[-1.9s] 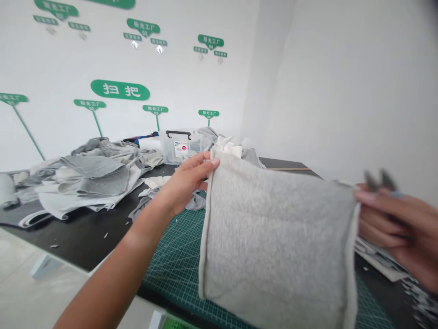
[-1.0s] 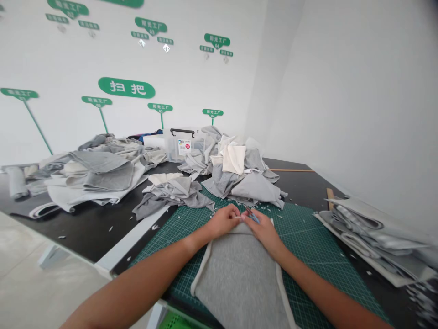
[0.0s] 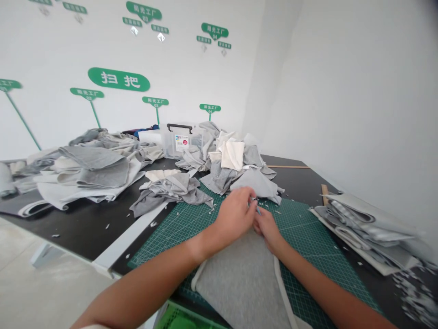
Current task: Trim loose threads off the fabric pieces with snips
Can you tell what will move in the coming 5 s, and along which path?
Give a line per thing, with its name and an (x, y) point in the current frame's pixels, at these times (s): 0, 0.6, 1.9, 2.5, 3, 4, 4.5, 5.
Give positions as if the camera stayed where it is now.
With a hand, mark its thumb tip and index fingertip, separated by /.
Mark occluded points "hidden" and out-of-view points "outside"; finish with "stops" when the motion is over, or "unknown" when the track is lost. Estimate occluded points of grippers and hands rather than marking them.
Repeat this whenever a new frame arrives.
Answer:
gray fabric piece with curled white edges: (243, 279) (241, 269) (243, 274) (242, 272) (244, 274) stops
blue-handled thread snips: (258, 211) (257, 207) (256, 207) (254, 208) (252, 208) stops
left hand: (256, 206)/(257, 202) (246, 211)/(244, 211) (244, 204)/(243, 210) (245, 207)/(242, 208) (242, 203)/(241, 210) (245, 203)/(245, 210) (246, 206)/(246, 212) (247, 207)/(246, 213)

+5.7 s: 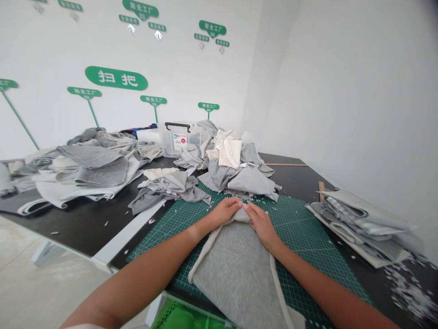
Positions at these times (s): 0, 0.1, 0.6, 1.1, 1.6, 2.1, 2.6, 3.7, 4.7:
gray fabric piece with curled white edges: (240, 269) (239, 268) (239, 263) (234, 263) (233, 264) (232, 262) (231, 259) (233, 253) (232, 258)
blue-handled thread snips: (253, 204) (254, 204) (260, 204) (259, 212) (251, 203) (258, 207) (258, 208) stops
left hand: (243, 203)/(241, 210) (243, 203)/(242, 210) (222, 200)/(221, 203) (224, 199)/(225, 197) (242, 208)/(242, 210) (242, 209)/(243, 208) (245, 211)/(243, 215) (247, 211)/(245, 213) (243, 208)/(243, 209)
right hand: (246, 206)/(246, 215) (246, 205)/(246, 215) (255, 202)/(259, 210) (254, 212)/(258, 217) (250, 207)/(254, 214) (251, 206)/(253, 215) (250, 207)/(250, 215) stops

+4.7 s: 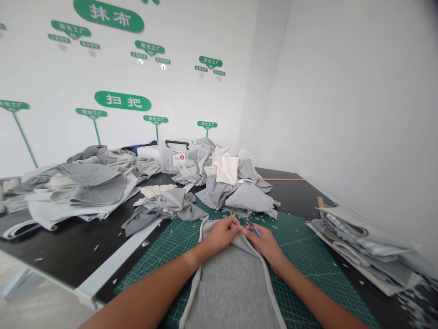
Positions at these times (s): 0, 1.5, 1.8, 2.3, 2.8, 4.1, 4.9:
blue-handled thread snips: (254, 229) (253, 229) (254, 228) (253, 229) (246, 226) hidden (254, 233)
left hand: (241, 227)/(241, 229) (242, 226)/(242, 227) (241, 226)/(242, 227) (242, 227)/(243, 228) (241, 224)/(242, 227) (242, 228)/(243, 230) (230, 204)/(233, 206)
right hand: (246, 228)/(246, 233) (245, 228)/(245, 234) (245, 227)/(244, 233) (245, 227)/(244, 233) (246, 228)/(246, 236) (246, 229)/(250, 241) (250, 234)/(248, 237)

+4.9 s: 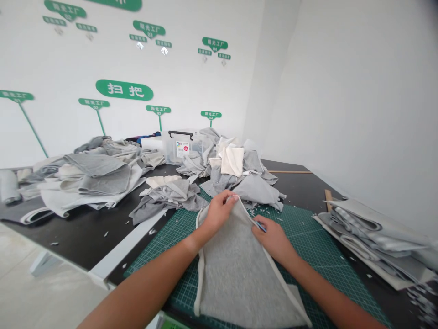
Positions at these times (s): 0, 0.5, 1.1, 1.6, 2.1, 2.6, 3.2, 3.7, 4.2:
gray fabric piece with curled white edges: (240, 270) (235, 202) (245, 230) (213, 255) (216, 258) stops
blue-handled thread snips: (259, 225) (304, 211) (378, 206) (293, 228) (280, 236) (284, 233) (282, 237) stops
left hand: (236, 197)/(238, 199) (209, 153)/(211, 152) (181, 153)/(182, 157) (178, 202)/(180, 204) (233, 221)/(239, 220) (262, 237)/(262, 227) (264, 231)/(260, 237) (266, 234)/(267, 234) (267, 235)/(268, 234)
right hand: (256, 226)/(254, 229) (294, 211)/(293, 213) (349, 212)/(383, 239) (282, 230)/(285, 238) (271, 234)/(271, 234) (273, 231)/(274, 239) (271, 238)/(268, 229) (273, 232)/(275, 242) (272, 233)/(272, 238)

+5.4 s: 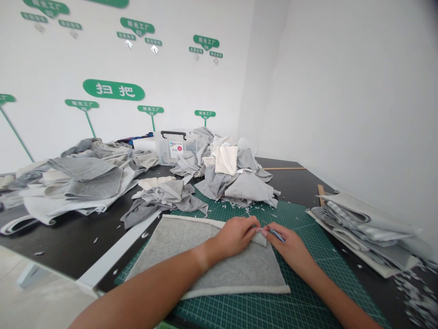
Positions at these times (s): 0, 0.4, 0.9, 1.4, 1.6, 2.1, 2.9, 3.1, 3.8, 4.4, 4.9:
blue-handled thread snips: (276, 234) (276, 234) (277, 233) (276, 234) (275, 233) (265, 229) (261, 227) stops
right hand: (265, 231)/(264, 236) (265, 231)/(264, 235) (267, 230)/(265, 234) (266, 231)/(264, 234) (265, 231)/(264, 236) (266, 230)/(270, 242) stops

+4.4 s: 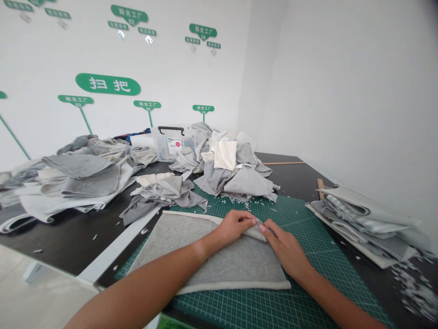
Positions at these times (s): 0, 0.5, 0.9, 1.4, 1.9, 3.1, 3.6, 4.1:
gray fabric piece with curled white edges: (214, 253) (214, 253) (214, 253) (214, 253) (213, 252) (261, 172) (266, 233) (242, 260)
blue-handled thread snips: (259, 221) (260, 222) (259, 221) (262, 222) (269, 232) hidden hidden (268, 216)
left hand: (258, 222)/(259, 225) (258, 222)/(259, 226) (258, 222)/(260, 226) (258, 223)/(260, 226) (254, 204)/(256, 210) (203, 79)/(220, 92) (198, 156)/(197, 167) (262, 222)/(262, 215)

